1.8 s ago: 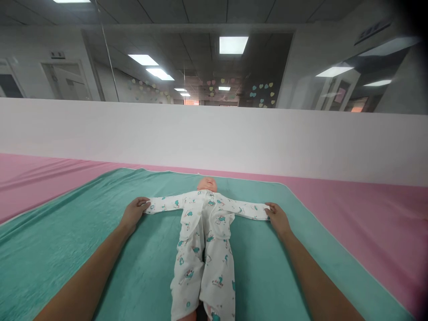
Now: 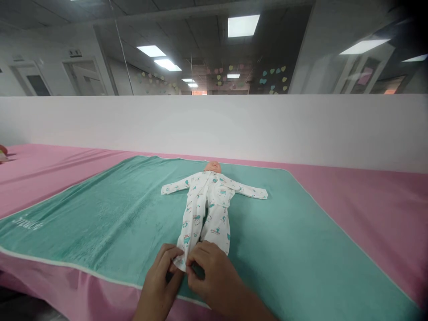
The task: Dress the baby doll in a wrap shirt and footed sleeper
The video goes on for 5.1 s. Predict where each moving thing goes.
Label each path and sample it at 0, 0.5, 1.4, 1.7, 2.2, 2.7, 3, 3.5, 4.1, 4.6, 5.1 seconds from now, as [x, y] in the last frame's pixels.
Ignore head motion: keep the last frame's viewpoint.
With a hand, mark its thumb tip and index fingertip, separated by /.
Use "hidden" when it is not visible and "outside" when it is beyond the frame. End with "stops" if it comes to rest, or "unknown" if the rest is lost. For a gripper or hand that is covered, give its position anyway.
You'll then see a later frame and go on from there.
white printed baby pants: [205, 226] [204, 225] [205, 229] [206, 222] [208, 220] [206, 227] [206, 226] [203, 235] stops
left hand: [181, 265]/[185, 257] [177, 249]/[181, 253] [181, 264]/[182, 272] [208, 252]/[209, 249] [206, 241]/[217, 239] [211, 258]/[220, 254] [212, 254]/[222, 250] [203, 280]/[217, 268] [187, 232]/[189, 231] [196, 196]/[197, 197] [202, 178]/[200, 186]
right hand: [194, 266]/[190, 270] [188, 261]/[189, 266] [223, 262]/[218, 259] [227, 259]/[220, 256] [221, 252]/[221, 253] [231, 262]/[223, 257] [228, 258]/[223, 253] [229, 285]/[222, 288] [227, 251]/[232, 258] [221, 193]/[226, 202] [216, 180]/[219, 188]

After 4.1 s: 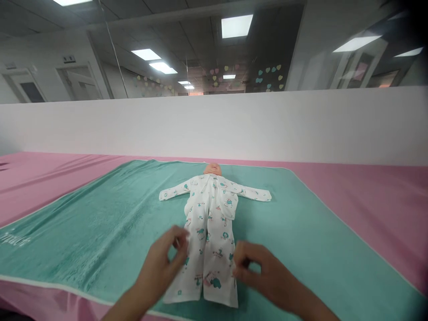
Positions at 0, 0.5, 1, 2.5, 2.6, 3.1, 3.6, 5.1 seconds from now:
left hand: [186, 245]/[189, 242] [196, 202]/[197, 203] [202, 182]/[200, 191] [210, 172]/[208, 174] [209, 172]/[208, 174] [210, 172]/[208, 172] [210, 170]/[210, 172] [209, 174]/[206, 178]
right hand: [232, 265]/[238, 273] [222, 197]/[229, 207] [216, 183]/[220, 192] [213, 171]/[213, 177] [212, 172]/[213, 177] [214, 172]/[213, 178] [212, 174]/[214, 174] [211, 177]/[212, 174]

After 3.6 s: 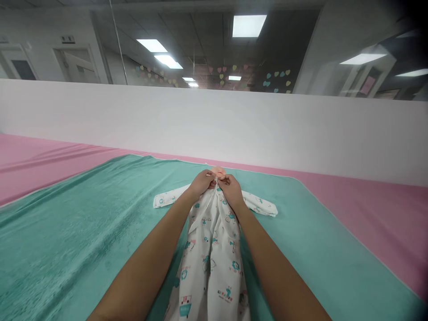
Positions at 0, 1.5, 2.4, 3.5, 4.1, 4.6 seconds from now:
left hand: [218, 176]/[216, 178] [216, 180]/[212, 185] [208, 196]/[212, 194] [213, 194]/[212, 194] [209, 204]/[214, 195] [209, 201]/[213, 197]
right hand: [219, 181]/[221, 180] [217, 184]/[218, 180] [217, 200]/[219, 201] [219, 196]/[216, 199] [218, 204]/[218, 202] [218, 204]/[219, 203]

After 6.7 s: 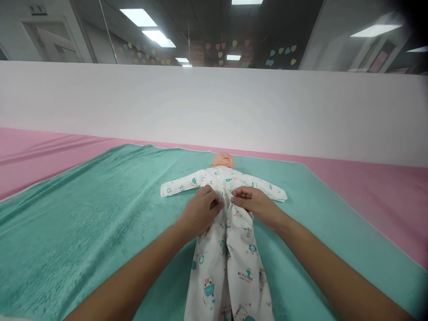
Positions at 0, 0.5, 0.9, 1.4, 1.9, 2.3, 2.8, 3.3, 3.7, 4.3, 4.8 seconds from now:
left hand: [220, 202]/[216, 206] [221, 199]/[222, 204] [229, 197]/[227, 204] [225, 200]/[223, 202] [227, 210]/[228, 202] [227, 212]/[228, 204] [221, 211]/[225, 205] [221, 210]/[224, 204] [220, 209]/[224, 203] [220, 207]/[221, 204] [223, 200]/[224, 201]
right hand: [232, 199]/[234, 203] [230, 203]/[231, 205] [231, 204]/[231, 205] [231, 208]/[235, 206] [236, 212]/[238, 208] [238, 215]/[235, 208] [239, 212]/[232, 203] [234, 205]/[233, 203] [233, 205]/[231, 203] [229, 205]/[231, 204] [229, 203]/[231, 202]

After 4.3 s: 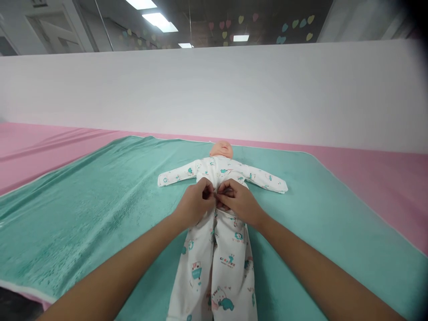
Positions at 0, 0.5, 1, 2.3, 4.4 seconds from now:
white printed baby shirt: [219, 176] [220, 175] [219, 178] [220, 177] [221, 185]
left hand: [210, 197]/[211, 195] [213, 191]/[214, 191] [201, 181]/[202, 174] [161, 173]/[159, 164] [191, 291]/[199, 292]
right hand: [218, 195]/[221, 194] [219, 194]/[221, 192] [226, 188]/[227, 186] [286, 174]/[289, 172] unknown

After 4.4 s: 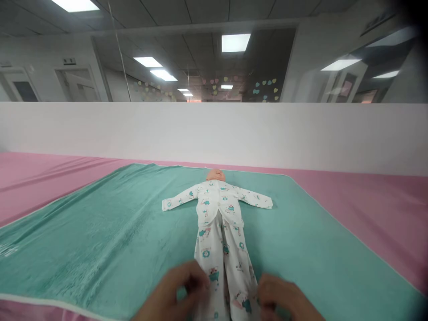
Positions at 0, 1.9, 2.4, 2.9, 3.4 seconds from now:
white printed baby pants: [223, 266] [216, 250] [217, 249] [220, 250] [219, 255]
left hand: [199, 281]/[205, 284] [203, 215]/[203, 205] [204, 213]/[205, 207] [207, 213]/[213, 213] [190, 221]/[192, 217]

